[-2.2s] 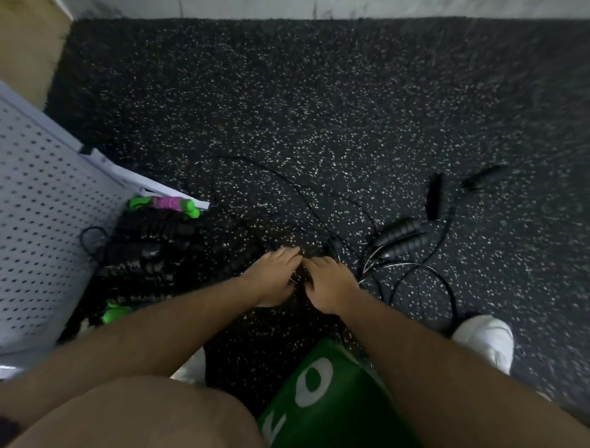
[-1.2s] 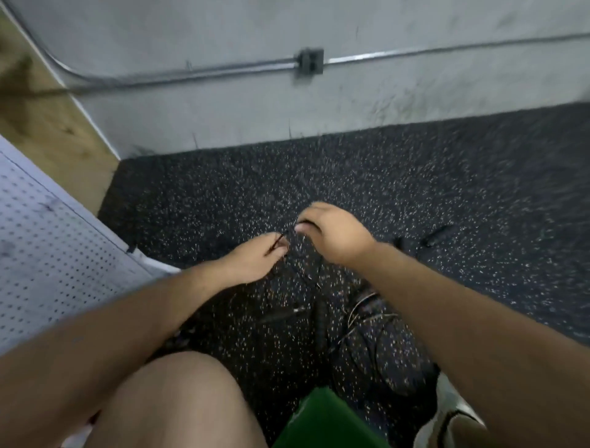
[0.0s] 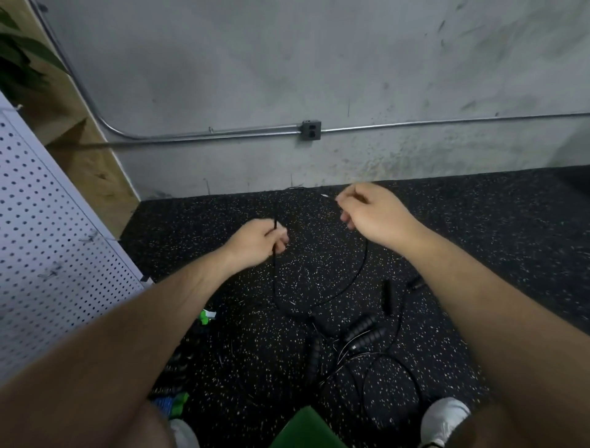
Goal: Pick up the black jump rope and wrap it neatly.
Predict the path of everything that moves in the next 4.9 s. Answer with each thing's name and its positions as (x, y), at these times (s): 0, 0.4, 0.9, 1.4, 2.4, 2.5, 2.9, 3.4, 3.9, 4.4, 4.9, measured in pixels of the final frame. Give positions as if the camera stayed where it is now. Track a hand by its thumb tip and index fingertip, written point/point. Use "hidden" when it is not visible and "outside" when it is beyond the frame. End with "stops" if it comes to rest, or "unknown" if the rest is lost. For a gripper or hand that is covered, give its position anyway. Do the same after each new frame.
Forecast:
black jump rope: (275, 263) (284, 255) (276, 236) (291, 231) (282, 232) (288, 210) (286, 228) (285, 224) (283, 226) (285, 240) (295, 239)
left hand: (282, 230)/(286, 244) (293, 208)/(299, 221) (269, 166)/(280, 172) (283, 183)/(288, 178) (302, 208)/(302, 184) (301, 212)/(305, 212) (288, 183)/(300, 185) (295, 224)/(305, 231) (279, 176)/(296, 182) (283, 199)/(292, 206) (296, 226)/(306, 224)
right hand: (339, 197)/(333, 205) (299, 187)/(292, 194) (308, 228)/(301, 219) (291, 198)/(294, 210) (304, 188)/(306, 193) (311, 177)/(312, 178) (282, 240)/(291, 235) (308, 168)/(303, 179) (275, 230)/(279, 239) (289, 216)/(283, 210) (298, 183)/(299, 196)

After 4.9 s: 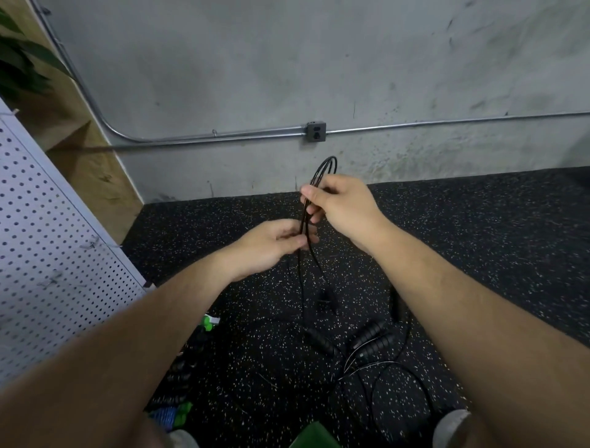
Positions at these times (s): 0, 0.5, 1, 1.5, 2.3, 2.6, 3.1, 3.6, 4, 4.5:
black jump rope: (302, 248) (301, 256) (293, 259) (300, 263) (295, 263) (292, 265) (299, 265) (291, 242) (294, 235) (297, 238)
left hand: (303, 233)/(315, 232) (299, 191)/(312, 193) (293, 217)/(301, 217) (291, 217)/(301, 214) (287, 198)/(299, 198) (297, 226)/(305, 223) (302, 221)/(301, 232) (277, 193)/(285, 198) (269, 188)/(278, 192) (291, 256)/(301, 199)
right hand: (306, 189)/(307, 202) (292, 230)/(299, 241) (301, 194)/(298, 196) (295, 200)/(297, 206) (290, 219)/(292, 225) (290, 206)/(291, 207) (302, 199)/(300, 202) (281, 280)/(300, 236) (284, 261)/(308, 217) (306, 255)/(305, 216)

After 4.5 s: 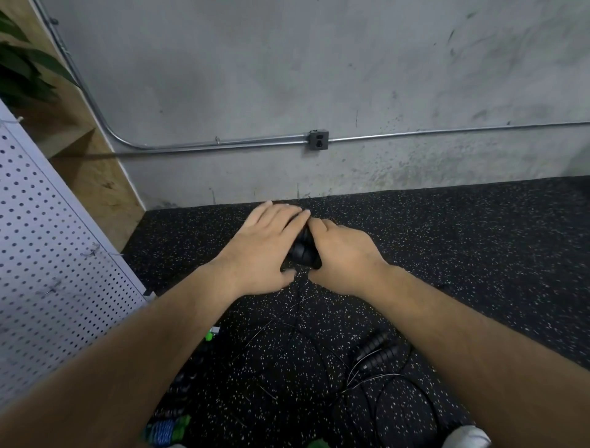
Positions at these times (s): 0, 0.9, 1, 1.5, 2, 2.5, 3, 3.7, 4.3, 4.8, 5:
black jump rope: (301, 248) (305, 235) (305, 232) (300, 226) (271, 177) (229, 177) (284, 232) (299, 244) (307, 260) (282, 220) (280, 230)
left hand: (295, 266)/(305, 208) (308, 252)/(309, 201) (308, 247)/(308, 200) (304, 240)/(301, 193) (264, 187)/(261, 152) (224, 192)/(221, 154) (276, 245)/(293, 203) (297, 260)/(311, 213) (302, 276)/(300, 233) (275, 240)/(265, 201) (271, 248)/(263, 210)
right hand: (310, 265)/(310, 225) (304, 251)/(325, 216) (301, 248)/(322, 212) (296, 240)/(319, 188) (207, 270)/(208, 260) (251, 238)/(253, 253) (323, 223)/(321, 230) (326, 231)/(323, 232) (336, 214)/(322, 208) (294, 265)/(298, 279) (305, 255)/(318, 270)

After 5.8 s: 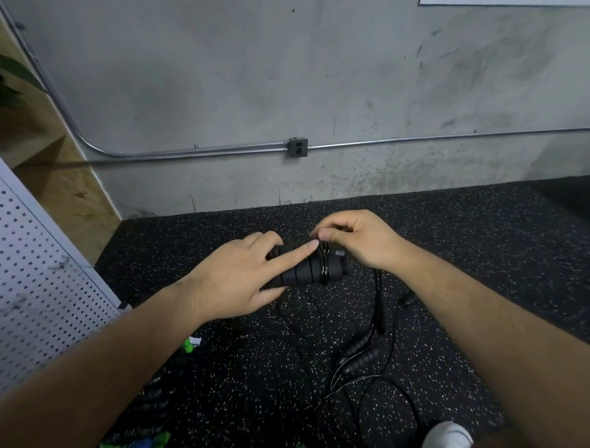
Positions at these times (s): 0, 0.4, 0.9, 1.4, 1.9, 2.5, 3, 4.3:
black jump rope: (307, 266) (311, 257) (285, 245) (294, 267) (317, 254) (271, 241) (311, 282) (314, 290)
left hand: (282, 287)/(308, 238) (269, 281)/(300, 231) (241, 262)/(281, 223) (285, 280)/(280, 233) (303, 274)/(292, 219) (263, 264)/(262, 221) (297, 306)/(305, 250) (298, 310)/(306, 260)
right hand: (318, 233)/(311, 235) (322, 252)/(306, 246) (286, 282)/(295, 299) (308, 247)/(313, 250) (307, 251)/(311, 258) (286, 266)/(299, 280) (313, 246)/(315, 240) (313, 241)/(314, 244)

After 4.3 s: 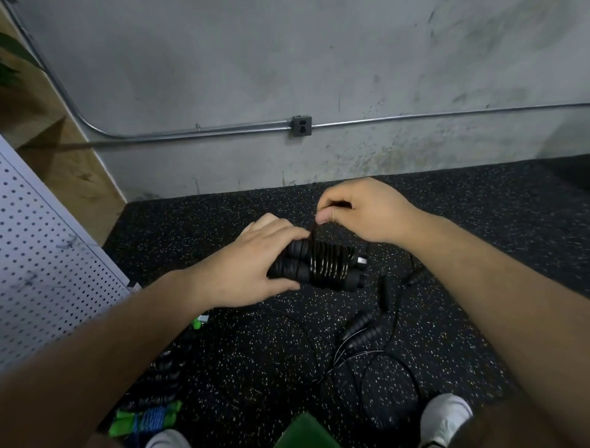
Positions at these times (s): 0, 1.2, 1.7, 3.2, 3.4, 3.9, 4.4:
black jump rope: (317, 264) (312, 272) (292, 227) (262, 185) (247, 178) (265, 187) (254, 184)
left hand: (301, 284)/(309, 234) (290, 283)/(303, 238) (271, 250)/(275, 203) (259, 209)/(251, 187) (252, 199)/(231, 161) (260, 200)/(251, 159) (246, 195)/(252, 164)
right hand: (316, 216)/(317, 219) (310, 213)/(310, 217) (272, 264)/(272, 282) (262, 244)/(261, 221) (253, 238)/(268, 196) (285, 200)/(292, 143) (315, 215)/(294, 173)

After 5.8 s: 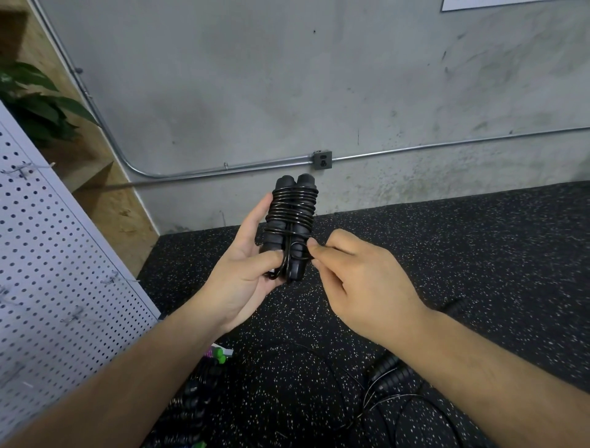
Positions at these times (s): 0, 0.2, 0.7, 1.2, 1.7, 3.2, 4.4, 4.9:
black jump rope: (290, 224) (291, 227) (296, 235) (289, 229) (300, 271) (285, 264) (176, 354) (174, 378)
left hand: (291, 259)/(282, 197) (294, 268)/(286, 200) (293, 272)/(286, 204) (286, 265)/(280, 203) (299, 289)/(308, 227) (263, 251)/(268, 236) (155, 362)/(168, 336) (165, 389)/(159, 364)
right hand: (319, 264)/(311, 250) (314, 264)/(306, 251) (308, 263)/(301, 250) (315, 261)/(307, 248) (301, 269)/(292, 246) (291, 287)/(281, 240) (182, 361)/(184, 334) (174, 387)/(178, 360)

